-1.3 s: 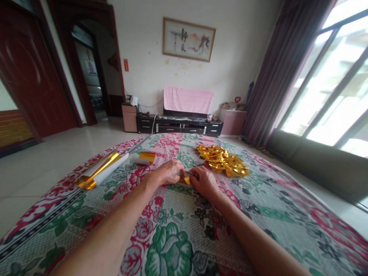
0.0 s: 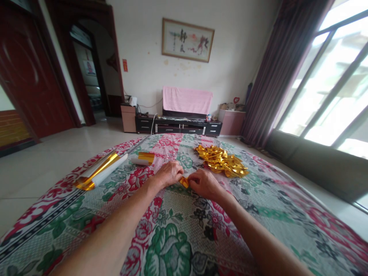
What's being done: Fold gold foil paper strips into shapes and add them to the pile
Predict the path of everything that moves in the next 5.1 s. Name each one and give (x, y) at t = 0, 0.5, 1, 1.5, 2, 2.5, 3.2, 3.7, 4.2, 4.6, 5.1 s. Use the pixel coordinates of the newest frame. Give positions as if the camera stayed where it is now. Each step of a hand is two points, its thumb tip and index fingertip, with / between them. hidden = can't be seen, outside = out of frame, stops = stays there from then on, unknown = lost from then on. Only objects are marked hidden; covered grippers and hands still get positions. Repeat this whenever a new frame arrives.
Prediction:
left hand: (180, 175)/(182, 176) (180, 175)/(184, 177) (180, 175)/(186, 173) (179, 176)/(186, 180) (181, 177)/(186, 182) (182, 178)/(186, 183) (182, 178)/(187, 181) (181, 179)/(186, 181) (182, 179)/(186, 181) stops

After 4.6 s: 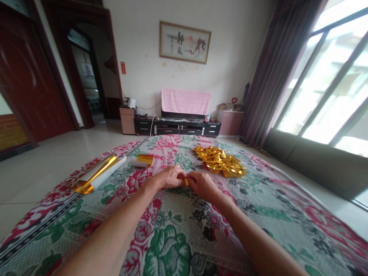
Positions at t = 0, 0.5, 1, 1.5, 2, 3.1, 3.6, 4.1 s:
right hand: (191, 179)/(188, 183) (193, 182)/(189, 184) (192, 184)/(190, 188) (192, 184)/(193, 189) (191, 184)/(191, 189) (196, 181)/(189, 184) (194, 184)/(189, 187) (198, 184)/(189, 185)

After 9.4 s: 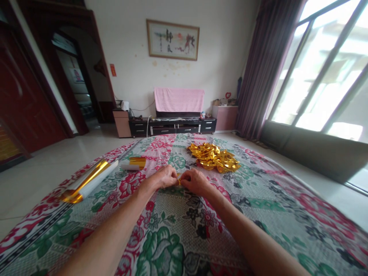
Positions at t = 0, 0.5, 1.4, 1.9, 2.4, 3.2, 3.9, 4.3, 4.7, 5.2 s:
left hand: (175, 182)/(175, 184) (173, 181)/(176, 183) (168, 179)/(177, 180) (168, 174)/(175, 175) (168, 177)/(176, 181) (173, 178)/(179, 180) (174, 174)/(179, 169) (174, 178)/(177, 176) (174, 183)/(178, 182) (174, 183)/(179, 184)
right hand: (184, 181)/(181, 183) (182, 180)/(179, 183) (175, 181)/(179, 183) (177, 183)/(179, 183) (181, 182)/(182, 186) (186, 180)/(185, 183) (186, 173)/(184, 177) (186, 177)/(183, 176) (188, 181)/(183, 179) (187, 182)/(180, 182)

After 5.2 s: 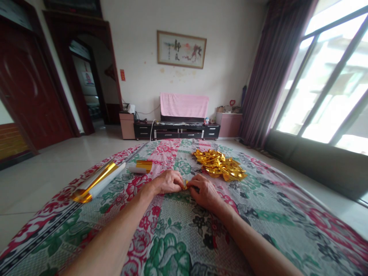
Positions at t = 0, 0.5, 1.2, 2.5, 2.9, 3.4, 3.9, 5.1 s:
left hand: (180, 189)/(185, 191) (179, 187)/(185, 190) (180, 188)/(183, 190) (178, 189)/(184, 191) (178, 189)/(185, 191) (179, 190)/(184, 191) (181, 184)/(184, 187) (179, 181)/(183, 183)
right hand: (193, 188)/(186, 188) (192, 188)/(185, 187) (190, 187)/(186, 189) (192, 184)/(188, 187) (191, 185)/(187, 189) (190, 185)/(187, 188) (191, 183)/(187, 187) (191, 182)/(189, 179)

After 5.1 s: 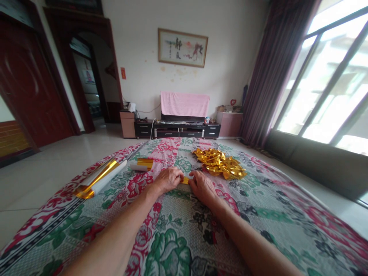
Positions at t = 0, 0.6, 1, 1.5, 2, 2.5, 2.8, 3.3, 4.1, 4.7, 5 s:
small folded gold foil paper: (186, 180) (186, 178) (186, 176) (188, 179) (188, 181) (186, 184) (185, 184) (185, 185) (187, 176) (190, 171) (191, 173)
left hand: (180, 178)/(183, 181) (182, 177)/(184, 181) (187, 180)/(188, 178) (186, 179)/(188, 179) (186, 179)/(188, 180) (188, 179)/(186, 184) (185, 180)/(186, 184) (184, 181)/(187, 184) (184, 174)/(188, 175) (186, 170)/(189, 168) (188, 173)/(192, 171)
right hand: (191, 180)/(190, 177) (192, 180)/(189, 181) (194, 177)/(190, 180) (194, 177)/(190, 181) (192, 178)/(189, 181) (191, 179)/(190, 185) (190, 180)/(189, 186) (190, 180)/(186, 185) (195, 172)/(191, 172) (194, 173)/(194, 167) (195, 171)/(193, 169)

